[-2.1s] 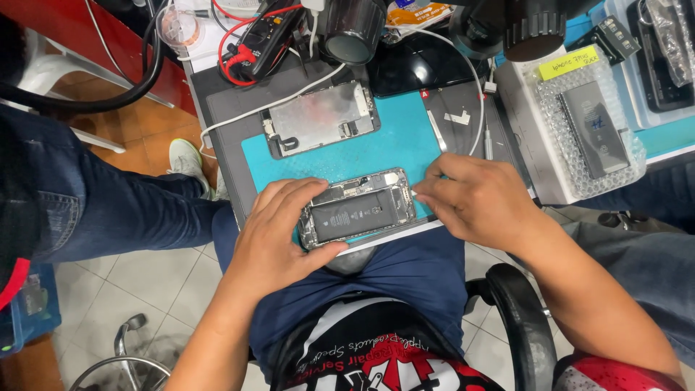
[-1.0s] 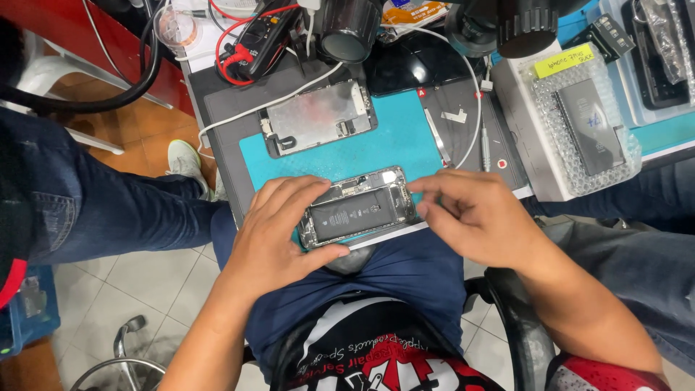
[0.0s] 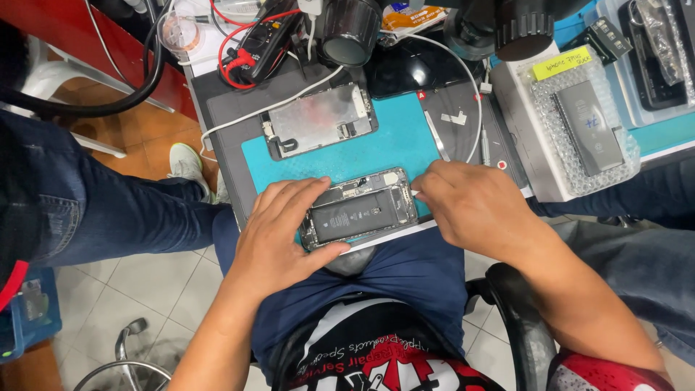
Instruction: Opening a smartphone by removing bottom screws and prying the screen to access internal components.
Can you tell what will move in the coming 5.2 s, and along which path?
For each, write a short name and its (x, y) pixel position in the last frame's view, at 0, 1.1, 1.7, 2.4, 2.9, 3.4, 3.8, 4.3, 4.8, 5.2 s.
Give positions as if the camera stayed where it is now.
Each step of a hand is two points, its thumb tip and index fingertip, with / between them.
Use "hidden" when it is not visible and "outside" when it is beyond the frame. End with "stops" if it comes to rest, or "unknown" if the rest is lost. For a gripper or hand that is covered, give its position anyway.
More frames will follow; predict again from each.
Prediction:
white charging cable: (480, 109) (489, 122) stops
small black phone component: hidden hidden (360, 183) (361, 184) hidden hidden hidden hidden (411, 127) (411, 127)
black phone battery with blue marking: (590, 128) (590, 128) (590, 128) (590, 128) (590, 128) (590, 128) (590, 128) (590, 128) (586, 127) (600, 139)
left hand: (348, 247)/(327, 182) (346, 255)/(328, 183) (344, 248)/(333, 201) (357, 195)/(357, 185) (354, 185)/(353, 189) (358, 185)/(355, 187) (359, 174)/(355, 178) (408, 112)/(393, 132) (393, 127)/(398, 109) (380, 205)/(391, 184)
right hand: (427, 191)/(425, 190) (416, 228)/(393, 187) (408, 216)/(369, 190) (416, 214)/(371, 187) (415, 213)/(369, 186) (415, 212)/(368, 186) (432, 228)/(390, 189) (521, 220)/(517, 198) (543, 162)/(618, 112) (568, 163)/(625, 124)

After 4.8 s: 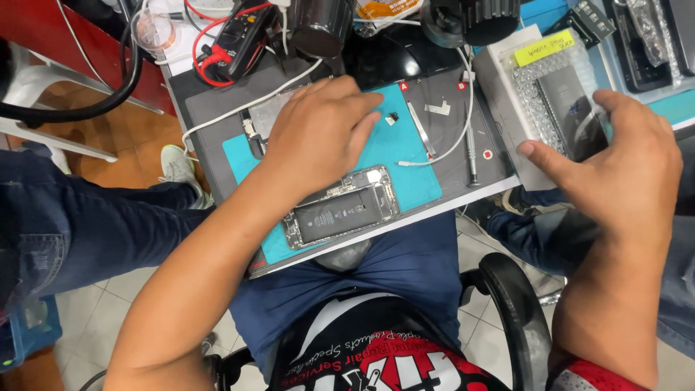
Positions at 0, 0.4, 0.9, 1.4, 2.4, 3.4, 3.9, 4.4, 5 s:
bubble wrap pouch with yellow label: (559, 100) (577, 108) (419, 238) (407, 239) (394, 253) (455, 253) (566, 109) (555, 96) (555, 96)
black phone battery with blue marking: (571, 112) (583, 124) (436, 263) (534, 169) (561, 125) (561, 125) hidden hidden hidden
black phone screen with red backing: hidden hidden hidden hidden (448, 266) (522, 226) (582, 213) (638, 201) (412, 205)
left hand: (373, 119)/(379, 100) (358, 199)/(369, 177) (420, 283)/(427, 243) (399, 273)/(404, 250) (386, 272)/(392, 251) (436, 281)/(447, 258) (572, 123)/(545, 129) (562, 172)/(491, 105) (382, 266)/(396, 247)
right hand: (529, 149)/(603, 96) (552, 150)/(608, 107) (441, 306)/(449, 236) (523, 175)/(561, 138) (460, 289)/(462, 280) (551, 215)/(563, 220) unknown

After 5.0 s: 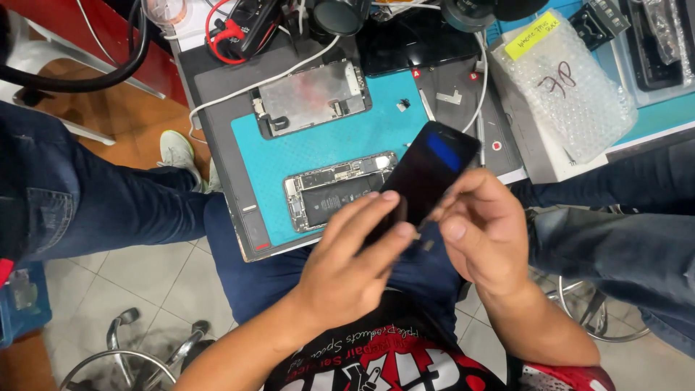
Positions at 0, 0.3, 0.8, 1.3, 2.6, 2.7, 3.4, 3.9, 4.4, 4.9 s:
black phone screen with red backing: (421, 185) (367, 176) (362, 150) (321, 135) (327, 128) (330, 125) (314, 134) (314, 137) (317, 137) (321, 139)
left hand: (388, 246)/(405, 226) (314, 225)/(313, 189) (320, 181)/(292, 109) (292, 139)/(295, 122) (302, 144)/(293, 118) (302, 138)/(293, 117) (292, 148)/(282, 117) (289, 149)/(293, 110) (294, 151)/(299, 115) (298, 155)/(301, 124)
right hand: (451, 222)/(445, 195) (394, 221)/(409, 199) (401, 149)/(390, 135) (367, 218)/(374, 207) (366, 161)/(361, 157) (362, 155)/(360, 153) (369, 166)/(363, 167) (360, 164)/(358, 165) (370, 172)/(356, 174) (387, 172)/(350, 164)

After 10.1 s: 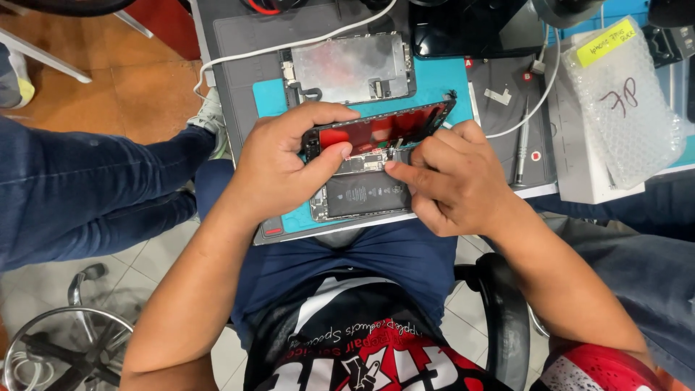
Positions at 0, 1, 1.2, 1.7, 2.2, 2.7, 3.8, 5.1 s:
bubble wrap pouch with yellow label: (622, 102) (622, 102) (622, 102) (622, 102) (622, 102) (618, 105) (662, 73) (662, 73)
black phone battery with blue marking: hidden hidden hidden hidden hidden hidden (617, 125) (363, 192)
left hand: (342, 147)/(353, 119) (344, 148)/(352, 124) (345, 151)/(354, 129) (344, 152)/(353, 133) stops
right hand: (421, 180)/(385, 169) (431, 182)/(400, 167) (423, 185)/(395, 167) (423, 186)/(393, 162) (430, 189)/(396, 170) (593, 150)/(687, 90) (615, 165)/(645, 149) (379, 219)/(382, 164)

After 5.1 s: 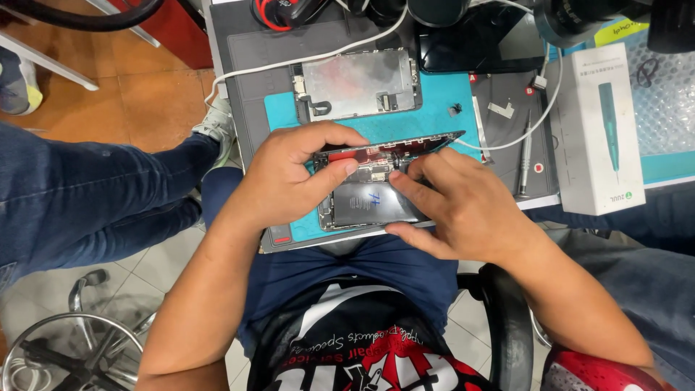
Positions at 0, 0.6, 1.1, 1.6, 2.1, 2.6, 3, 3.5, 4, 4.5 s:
black phone screen with red backing: (388, 149) (386, 148) (388, 148) (400, 169) (391, 193) stops
left hand: (351, 163)/(363, 145) (352, 161)/(364, 145) (352, 163)/(364, 144) (362, 198)/(369, 180) (347, 233)/(356, 209) (328, 241)/(367, 174) (325, 240)/(366, 169) (324, 241)/(361, 163) stops
right hand: (389, 228)/(393, 175) (390, 228)/(393, 176) (393, 230)/(407, 178) (445, 225)/(462, 200) (457, 212)/(466, 194) (424, 224)/(443, 160) (422, 220)/(444, 162) (422, 220)/(450, 164) stops

